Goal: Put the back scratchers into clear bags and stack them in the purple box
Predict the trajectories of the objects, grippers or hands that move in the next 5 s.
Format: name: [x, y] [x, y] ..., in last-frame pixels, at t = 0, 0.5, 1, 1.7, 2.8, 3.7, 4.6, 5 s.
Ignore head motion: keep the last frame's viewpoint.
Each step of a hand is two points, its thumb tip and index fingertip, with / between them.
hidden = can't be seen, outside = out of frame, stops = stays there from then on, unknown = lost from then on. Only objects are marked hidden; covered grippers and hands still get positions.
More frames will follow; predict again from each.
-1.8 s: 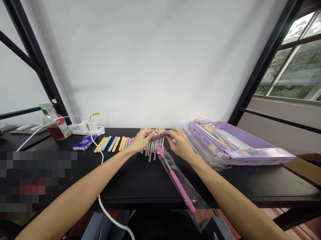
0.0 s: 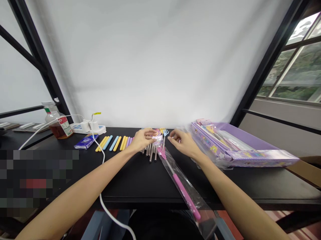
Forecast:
pink back scratcher in clear bag: [176, 177] [175, 167] [160, 141] [163, 133] [217, 135] [211, 135] stops
metal back scratcher with blue claw: [164, 141] [164, 141] [164, 141] [164, 141] [164, 141] [165, 142] [166, 131] [166, 131]
left hand: [159, 140]/[157, 133] [160, 132]/[156, 129] [152, 124]/[147, 121] [162, 127]/[162, 130] [211, 147]/[211, 138] [151, 138]/[150, 141] [137, 129]/[132, 127] [136, 128]/[129, 128]
right hand: [168, 138]/[170, 140] [162, 150]/[174, 155] [163, 151]/[169, 156] [166, 146]/[167, 149] [219, 139]/[222, 139] [165, 145]/[164, 142] [162, 136]/[163, 133] [161, 137]/[162, 134]

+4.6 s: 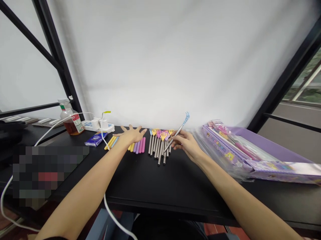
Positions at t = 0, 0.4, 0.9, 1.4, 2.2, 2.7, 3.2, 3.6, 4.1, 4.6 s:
metal back scratcher with blue claw: [177, 133] [177, 133] [172, 134] [169, 130] [169, 132] [175, 127] [192, 125] [192, 128] [193, 129] [185, 136]
light blue handle grip: [114, 143] hidden hidden hidden [128, 143] [132, 135] [159, 136] [158, 137] [159, 132] [163, 137]
left hand: [145, 130]/[140, 127] [145, 129]/[137, 128] [145, 130]/[137, 129] [137, 135]/[134, 134] [126, 145]/[126, 144] [133, 136]/[129, 139] [157, 141]/[164, 131] [157, 140]/[165, 133] [156, 134]/[160, 129] [163, 140]/[164, 135]
right hand: [172, 138]/[173, 135] [171, 139]/[172, 136] [166, 137]/[166, 135] [162, 134]/[162, 133] [163, 135]/[163, 134] [168, 131]/[169, 129] [189, 118]/[189, 124] [189, 115]/[188, 127] [187, 122]/[187, 136] [174, 130]/[179, 145]

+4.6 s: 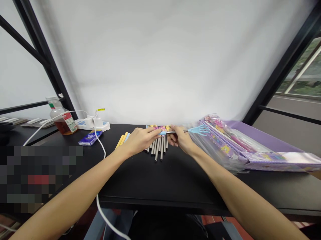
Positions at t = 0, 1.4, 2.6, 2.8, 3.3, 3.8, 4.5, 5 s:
metal back scratcher with blue claw: [182, 131] [173, 125] [177, 117] [175, 118] [181, 117] [185, 120] [178, 117] [171, 124]
light blue handle grip: [160, 133] hidden hidden hidden hidden hidden hidden [131, 122]
left hand: [159, 136]/[161, 131] [169, 129]/[166, 128] [147, 121]/[147, 122] [144, 121]/[144, 123] [131, 117]/[132, 118] [134, 119]/[134, 120] [147, 121]/[146, 122] [153, 123]/[153, 127]
right hand: [170, 125]/[175, 141] [177, 119]/[180, 128] [208, 107]/[203, 115] [206, 107]/[200, 115] [244, 111]/[234, 116] [245, 112]/[235, 119] [209, 111]/[212, 119] [184, 121]/[184, 127]

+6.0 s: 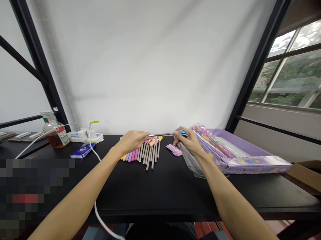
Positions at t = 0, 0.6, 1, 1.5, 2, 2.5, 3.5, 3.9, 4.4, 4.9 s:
metal back scratcher with blue claw: [165, 135] [166, 133] [164, 138] [163, 135] [175, 129] [166, 132] [170, 127] [171, 127] [176, 132] [176, 128]
left hand: [149, 137]/[148, 137] [152, 137]/[151, 135] [158, 141]/[157, 141] [149, 137]/[149, 137] [124, 131]/[124, 131] [152, 135]/[151, 136] [128, 130]/[129, 129] [129, 131]/[129, 131] [124, 131]/[126, 130] [127, 131]/[128, 131]
right hand: [174, 131]/[176, 137] [173, 129]/[175, 136] [164, 138]/[165, 142] [170, 131]/[173, 136] [226, 126]/[228, 132] [173, 129]/[176, 135] [211, 121]/[213, 127] [211, 119]/[213, 127] [229, 126]/[230, 131] [221, 121]/[221, 128]

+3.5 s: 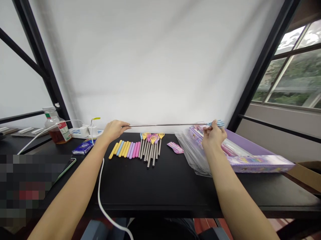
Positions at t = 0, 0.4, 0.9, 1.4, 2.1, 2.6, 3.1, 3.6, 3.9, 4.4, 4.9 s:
metal back scratcher with blue claw: [172, 125] [172, 125] [178, 130] [178, 126] [163, 133] [163, 135] [160, 138] [157, 128] [155, 131] [158, 130] [160, 124]
light blue handle grip: hidden hidden hidden hidden [136, 136] [141, 140] [147, 145] [154, 151] [150, 151] [154, 149] [168, 140]
clear plastic bag: hidden hidden hidden hidden hidden hidden [191, 149] [162, 131] [152, 130] [152, 133] [146, 129]
left hand: [130, 127]/[130, 127] [130, 128]/[131, 128] [126, 128]/[127, 128] [129, 128]/[130, 128] [158, 135]/[156, 139] [159, 138]/[160, 137] [158, 142]/[160, 139] [159, 129]/[161, 136] [157, 131]/[160, 136] [162, 133]/[163, 133] [154, 131]/[148, 121]
right hand: [213, 119]/[215, 126] [214, 118]/[215, 126] [232, 125]/[233, 130] [224, 120]/[223, 127] [166, 130]/[169, 137] [173, 126]/[172, 133] [196, 144]/[193, 141] [163, 139]/[159, 139] [158, 147]/[153, 147] [155, 144]/[156, 145] [164, 132]/[161, 137]

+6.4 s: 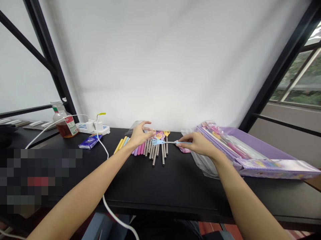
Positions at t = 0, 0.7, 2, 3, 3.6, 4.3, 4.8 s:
metal back scratcher with blue claw: [167, 142] [166, 140] [155, 128] [157, 118] [151, 119] [155, 121] [158, 139]
light blue handle grip: [183, 143] [183, 142] [168, 136] [168, 138] [164, 136] [168, 141] [168, 158]
clear plastic bag: [142, 131] [142, 132] [144, 121] [159, 122] [153, 121] [157, 124] [162, 145]
left hand: [157, 133]/[153, 124] [155, 131]/[152, 123] [164, 130]/[164, 128] [172, 142]/[173, 141] [169, 134]/[166, 131] [172, 148]/[173, 137] [160, 127]/[159, 122]
right hand: [177, 144]/[177, 145] [177, 143]/[176, 144] [172, 141]/[174, 134] [167, 149]/[176, 141] [174, 144]/[174, 142] [171, 144]/[173, 143] [174, 165]/[183, 161]

